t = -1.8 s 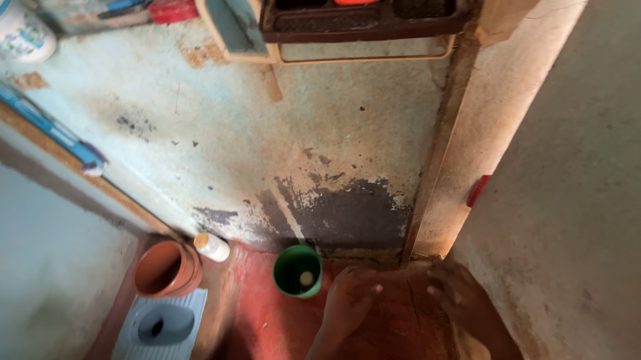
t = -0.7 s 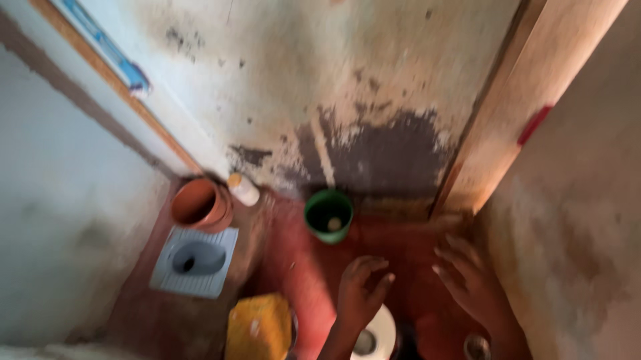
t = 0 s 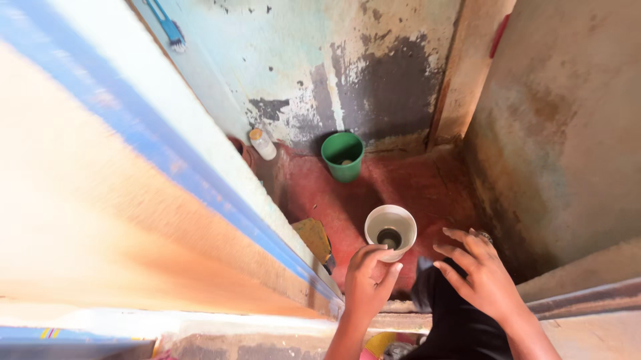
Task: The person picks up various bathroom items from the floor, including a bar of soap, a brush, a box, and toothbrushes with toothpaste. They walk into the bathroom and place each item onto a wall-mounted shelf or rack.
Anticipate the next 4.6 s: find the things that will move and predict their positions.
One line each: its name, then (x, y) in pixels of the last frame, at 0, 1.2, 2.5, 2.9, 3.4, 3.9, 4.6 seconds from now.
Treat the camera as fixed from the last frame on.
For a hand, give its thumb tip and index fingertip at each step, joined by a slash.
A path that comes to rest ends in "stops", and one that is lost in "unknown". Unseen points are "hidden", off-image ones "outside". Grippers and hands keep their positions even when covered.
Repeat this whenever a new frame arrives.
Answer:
left hand: (397, 267)/(388, 253) outside outside outside outside outside outside
right hand: (441, 268)/(439, 248) outside outside outside outside outside outside

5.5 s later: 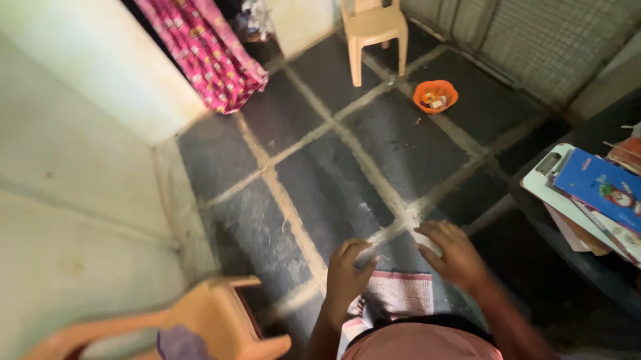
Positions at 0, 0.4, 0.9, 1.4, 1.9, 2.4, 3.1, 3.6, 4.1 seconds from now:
left hand: (377, 258)/(369, 245) (372, 173)/(367, 163) (373, 82)/(369, 76) (363, 45)/(361, 39) (366, 5)/(367, 1) outside outside outside outside
right hand: (420, 249)/(418, 230) (407, 173)/(412, 161) (404, 88)/(407, 77) (404, 41)/(409, 32) (402, 3)/outside outside outside outside outside

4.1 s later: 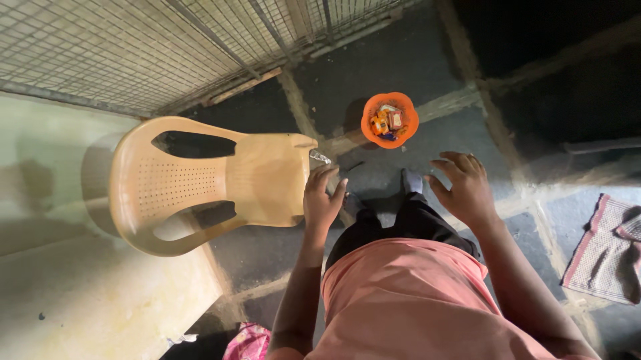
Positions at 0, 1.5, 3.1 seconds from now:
left hand: (344, 180)/(336, 169) (377, 174)/(371, 168) (371, 174)/(366, 175)
right hand: (430, 179)/(435, 162) (434, 163)/(438, 146) unknown

